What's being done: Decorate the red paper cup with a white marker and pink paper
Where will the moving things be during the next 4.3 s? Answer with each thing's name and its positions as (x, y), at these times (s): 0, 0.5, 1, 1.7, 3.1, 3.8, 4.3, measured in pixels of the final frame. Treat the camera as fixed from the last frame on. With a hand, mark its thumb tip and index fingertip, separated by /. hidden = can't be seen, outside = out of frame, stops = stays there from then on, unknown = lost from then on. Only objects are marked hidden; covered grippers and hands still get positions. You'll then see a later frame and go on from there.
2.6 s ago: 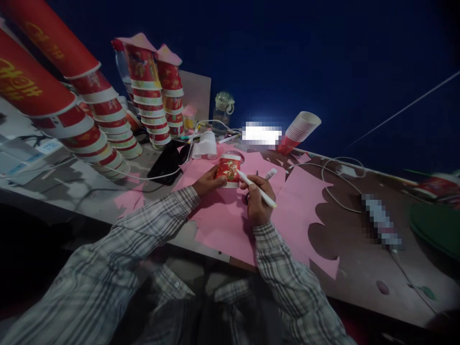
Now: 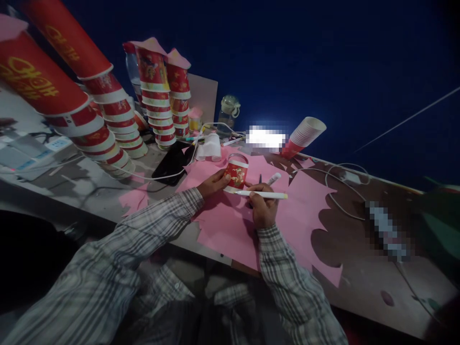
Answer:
white marker: (262, 195) (265, 193) (267, 190) (268, 189) (267, 189) (267, 188) (273, 187)
right hand: (251, 192)/(248, 193) (255, 190)/(251, 190) (261, 186)/(255, 186) (256, 185)/(256, 183) (256, 184)/(254, 183) (257, 182)/(255, 181) (264, 181)/(262, 180)

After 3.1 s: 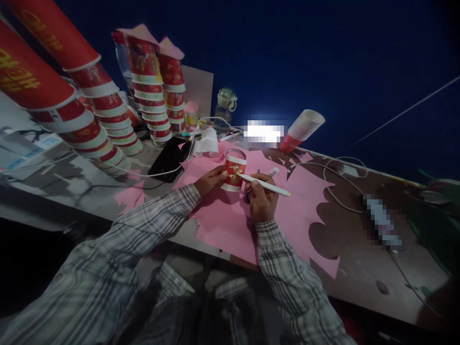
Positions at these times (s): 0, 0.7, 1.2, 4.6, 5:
white marker: (264, 185) (264, 184) (271, 183) (264, 191) (260, 193)
right hand: (254, 180)/(252, 179) (254, 178)/(252, 177) (262, 177)/(260, 175) (252, 183)/(249, 177) (249, 186)/(243, 183)

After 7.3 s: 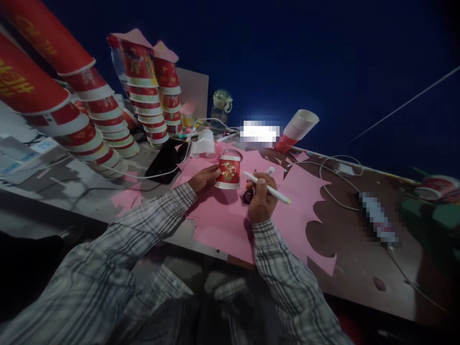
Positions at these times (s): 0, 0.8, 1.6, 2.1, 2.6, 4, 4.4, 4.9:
white marker: (267, 188) hidden (252, 186) (253, 186) (261, 191) (260, 187) (260, 186) (255, 185)
left hand: (224, 171)/(229, 167) (222, 169)/(230, 166) (229, 193)/(233, 168) (230, 190)/(233, 168) (230, 190)/(234, 167) (231, 193)/(234, 169) (235, 193)/(231, 162) (236, 194)/(230, 162)

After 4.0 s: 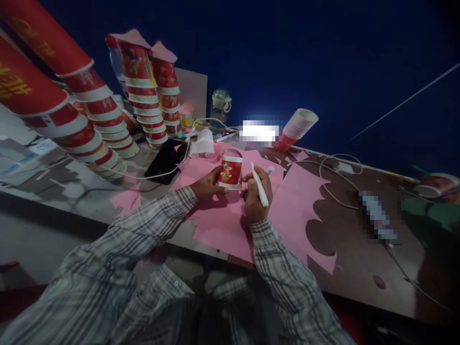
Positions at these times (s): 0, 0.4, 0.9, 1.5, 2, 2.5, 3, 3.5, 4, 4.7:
red paper cup with gold pattern: (231, 172) (230, 170) (230, 171) (230, 171) (231, 171) (230, 173) (226, 167) (226, 165) (227, 167) (228, 168)
white marker: (259, 186) (259, 185) (255, 184) (252, 185) (253, 184) (254, 186) (257, 187) (255, 195) (256, 192) (252, 192)
left hand: (231, 192)/(234, 168) (234, 192)/(230, 161) (236, 194)/(229, 161) (235, 194)/(230, 162) (233, 190)/(227, 160) (235, 195)/(232, 161) (233, 184)/(229, 161) (232, 182)/(230, 159) (232, 184)/(231, 161) (235, 188)/(232, 161)
right hand: (252, 180)/(253, 168) (251, 179)/(254, 167) (247, 178)/(252, 165) (244, 179)/(248, 168) (244, 180)/(249, 168) (244, 181)/(249, 167) (249, 181)/(252, 167) (248, 187)/(240, 180) (247, 185)/(241, 178) (240, 186)/(234, 183)

